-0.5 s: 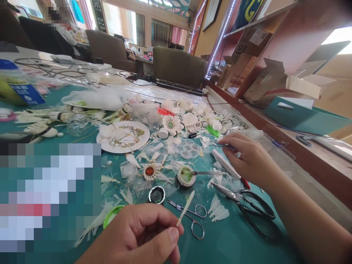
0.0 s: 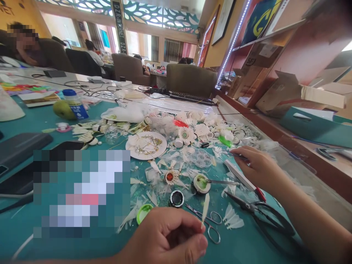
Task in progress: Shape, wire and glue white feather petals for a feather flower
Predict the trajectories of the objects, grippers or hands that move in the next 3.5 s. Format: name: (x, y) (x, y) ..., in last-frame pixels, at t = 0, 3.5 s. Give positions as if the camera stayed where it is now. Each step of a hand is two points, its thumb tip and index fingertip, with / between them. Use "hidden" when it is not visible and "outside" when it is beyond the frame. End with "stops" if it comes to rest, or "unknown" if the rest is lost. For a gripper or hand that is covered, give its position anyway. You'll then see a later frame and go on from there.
left hand: (211, 235)/(204, 236) (221, 250)/(220, 261)
right hand: (235, 156)/(228, 154) (187, 147)/(180, 147)

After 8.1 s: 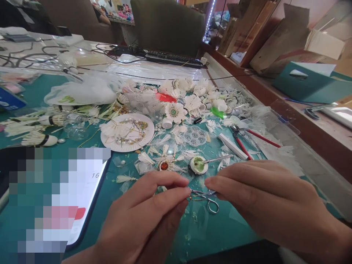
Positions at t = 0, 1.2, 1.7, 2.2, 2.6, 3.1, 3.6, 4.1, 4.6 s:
thin metal pin: hidden hidden hidden (204, 164) (178, 147) (150, 129) hidden hidden hidden
left hand: (176, 203)/(192, 195) (178, 202)/(194, 197) (180, 201)/(194, 198) (185, 208)/(197, 211) (194, 232)/(196, 224) (190, 254)/(203, 244) outside/(227, 239) outside/(214, 255) outside/(205, 243)
right hand: (220, 191)/(204, 190) (218, 195)/(197, 192) (215, 196)/(193, 191) (214, 173)/(201, 167) (194, 155)/(180, 147) (157, 128)/(150, 130) (152, 139)/(149, 132) (152, 139)/(149, 133) (158, 126)/(149, 129)

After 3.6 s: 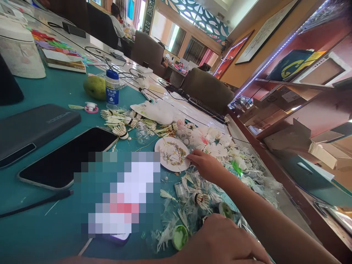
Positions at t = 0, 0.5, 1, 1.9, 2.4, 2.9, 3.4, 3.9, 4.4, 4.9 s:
small metal clasp: hidden hidden hidden (268, 235) (259, 232) (253, 229) (253, 235) (252, 235) (251, 235) (253, 240)
left hand: outside outside outside (247, 236)/(269, 244) (251, 246)/outside (254, 243)/outside (247, 241)/outside (247, 240)/outside (241, 241)/outside (246, 246)/outside
right hand: (188, 166)/(186, 159) (187, 166)/(186, 159) (202, 160)/(192, 158) (264, 241)/(260, 232) (263, 242)/(259, 246) (255, 237)/(254, 241) (250, 241)/(245, 238) (250, 236)/(242, 231) (249, 238)/(242, 229) (256, 241)/(244, 233)

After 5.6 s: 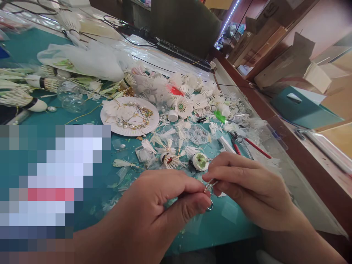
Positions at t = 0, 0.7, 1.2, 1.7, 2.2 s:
small metal clasp: (211, 184) (211, 189) (218, 187) (213, 188) hidden
left hand: (212, 194)/(210, 216) (202, 197)/(220, 207) (196, 198)/(212, 209) (197, 198)/(221, 191) unknown
right hand: (217, 188)/(201, 180) (224, 192)/(202, 185) (226, 190)/(209, 184) (229, 194)/(206, 190) (229, 203)/(204, 203)

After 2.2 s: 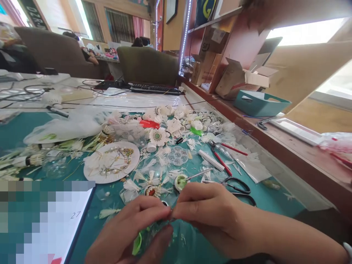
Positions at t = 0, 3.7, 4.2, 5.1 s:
red-handled pliers: (222, 152) (315, 85) (296, 133) (192, 206)
right hand: (193, 222)/(163, 231) (327, 100)/(306, 116) (240, 155)/(253, 135) (207, 191)/(187, 184)

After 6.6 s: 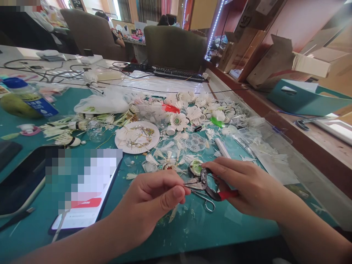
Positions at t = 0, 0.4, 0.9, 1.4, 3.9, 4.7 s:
red-handled pliers: (210, 185) (210, 185) (210, 186) (215, 198) (305, 218) hidden
left hand: (192, 189)/(193, 205) (191, 188)/(187, 211) (181, 186)/(188, 194) (179, 196)/(191, 194) (255, 101)/(242, 102) (252, 106)/(246, 104)
right hand: (224, 181)/(202, 168) (224, 182)/(201, 169) (227, 185)/(203, 172) (226, 200)/(203, 196) (302, 234)/(302, 200) (268, 211)/(264, 187)

